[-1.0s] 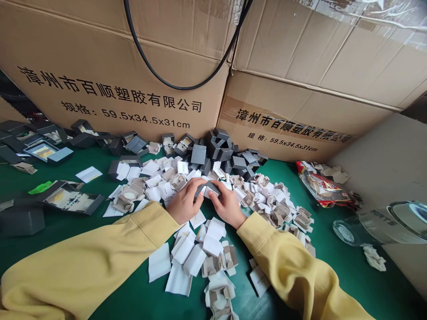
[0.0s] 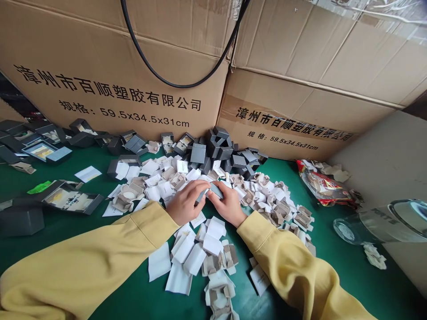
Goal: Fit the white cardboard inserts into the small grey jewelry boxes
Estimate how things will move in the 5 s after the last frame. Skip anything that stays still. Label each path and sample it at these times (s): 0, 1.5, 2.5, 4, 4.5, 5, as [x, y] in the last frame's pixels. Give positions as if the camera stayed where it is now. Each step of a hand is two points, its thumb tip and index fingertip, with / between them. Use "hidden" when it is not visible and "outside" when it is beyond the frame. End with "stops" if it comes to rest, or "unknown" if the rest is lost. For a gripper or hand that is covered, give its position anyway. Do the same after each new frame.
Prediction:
small grey jewelry box: [210, 192] [211, 193] [211, 191] [218, 205] [215, 198] [211, 189]
left hand: [202, 196]/[212, 186] [202, 199]/[215, 190] [207, 196]/[209, 181] [206, 205]/[221, 210] [205, 204]/[218, 203] [203, 197]/[216, 195]
right hand: [210, 192]/[208, 186] [211, 193]/[208, 185] [209, 196]/[212, 182] [211, 195]/[208, 191] [217, 184]/[206, 187] [220, 178]/[217, 186]

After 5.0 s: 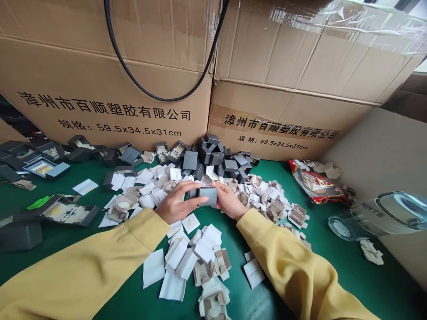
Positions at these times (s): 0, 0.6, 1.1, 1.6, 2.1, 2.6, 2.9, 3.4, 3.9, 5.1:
small grey jewelry box: [204, 196] [175, 139] [176, 152] [172, 156] [167, 154] [200, 189] [202, 187] [200, 187] [200, 193] [196, 191]
left hand: [196, 204]/[207, 200] [180, 145]/[172, 130] [178, 152]/[170, 137] [167, 169]/[161, 157] [168, 162]/[164, 157] [190, 183]/[198, 182] [192, 185]/[200, 183] [204, 201]/[200, 178] [195, 188]/[205, 189] [191, 180]/[204, 182]
right hand: [211, 184]/[210, 192] [212, 190]/[208, 180] [211, 191]/[206, 184] [210, 192]/[206, 188] [210, 193]/[205, 189] [213, 188]/[210, 175] [207, 195]/[208, 177] [212, 191]/[208, 181] [220, 188]/[216, 182] [211, 189]/[206, 181]

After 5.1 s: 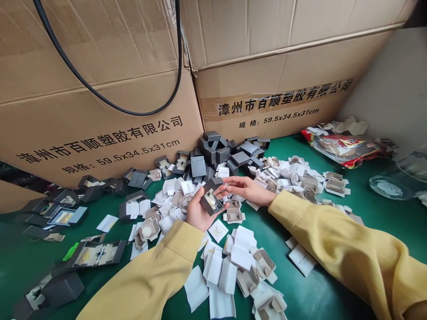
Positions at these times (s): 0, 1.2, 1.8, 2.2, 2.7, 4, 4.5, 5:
small grey jewelry box: [212, 196] [212, 195] [211, 199] [213, 198] [211, 198] [211, 196] [220, 196] [221, 195]
white cardboard insert: hidden [228, 194] [234, 173] [223, 197] [225, 194] [228, 185] [227, 190] [224, 195]
left hand: [204, 186]/[218, 183] [203, 186]/[218, 184] [203, 184]/[219, 185] [204, 184]/[220, 183] [203, 184]/[218, 183] [201, 183]/[218, 183] [209, 189]/[226, 186] [213, 190]/[220, 184]
right hand: [227, 189]/[219, 182] [227, 194]/[223, 193] [241, 172]/[243, 175] [229, 193]/[227, 194] [230, 188]/[226, 185] [229, 186]/[227, 177] [232, 195]/[230, 196] [229, 189]/[228, 192]

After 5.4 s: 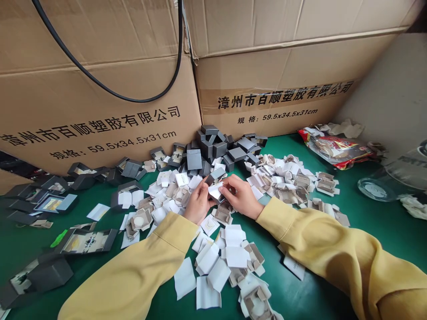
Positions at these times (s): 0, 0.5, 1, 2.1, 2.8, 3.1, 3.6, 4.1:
left hand: [206, 182]/[213, 178] [220, 193]/[217, 178] [218, 192]/[215, 181] [221, 197]/[220, 185] [221, 198]/[222, 186] [219, 197]/[219, 187] [221, 194]/[218, 183] [220, 193]/[216, 183]
right hand: [222, 188]/[222, 189] [222, 187]/[223, 190] [220, 189]/[221, 191] [220, 189]/[224, 185] [225, 187]/[223, 182] [219, 195]/[217, 193] [219, 196]/[213, 189] [218, 195]/[213, 186]

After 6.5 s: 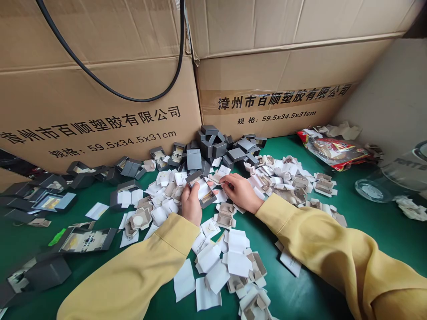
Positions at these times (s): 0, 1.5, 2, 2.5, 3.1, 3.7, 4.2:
small grey jewelry box: [200, 189] [197, 190] [203, 191] [209, 193] [216, 192] stops
white cardboard insert: [218, 179] [216, 180] [221, 184] [214, 193] stops
left hand: [199, 182]/[201, 177] [191, 183]/[193, 177] [202, 183]/[202, 178] [208, 185]/[209, 183] [212, 187]/[214, 181] stops
right hand: [224, 185]/[221, 185] [217, 194]/[215, 193] [227, 179]/[224, 183] [223, 194]/[216, 191] [224, 187]/[218, 183] stops

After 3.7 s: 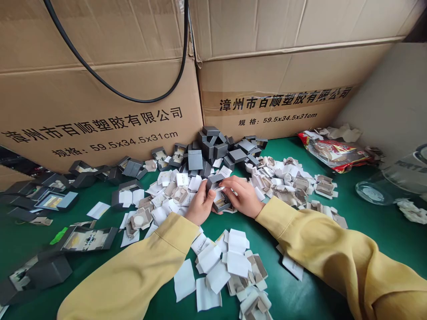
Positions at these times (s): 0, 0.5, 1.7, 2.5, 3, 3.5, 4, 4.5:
small grey jewelry box: [219, 193] [219, 193] [220, 193] [221, 194] [222, 197] [212, 192] stops
left hand: [216, 190]/[217, 181] [214, 188]/[215, 182] [215, 187]/[216, 183] [218, 190]/[218, 187] [221, 195]/[223, 189] [211, 186]/[211, 181] [208, 185]/[209, 181] [209, 185]/[212, 182]
right hand: [226, 190]/[219, 187] [226, 189]/[219, 186] [226, 187]/[220, 186] [225, 187]/[219, 187] [223, 189]/[224, 183] [225, 187]/[219, 173] [218, 191]/[218, 185] [227, 182]/[221, 174]

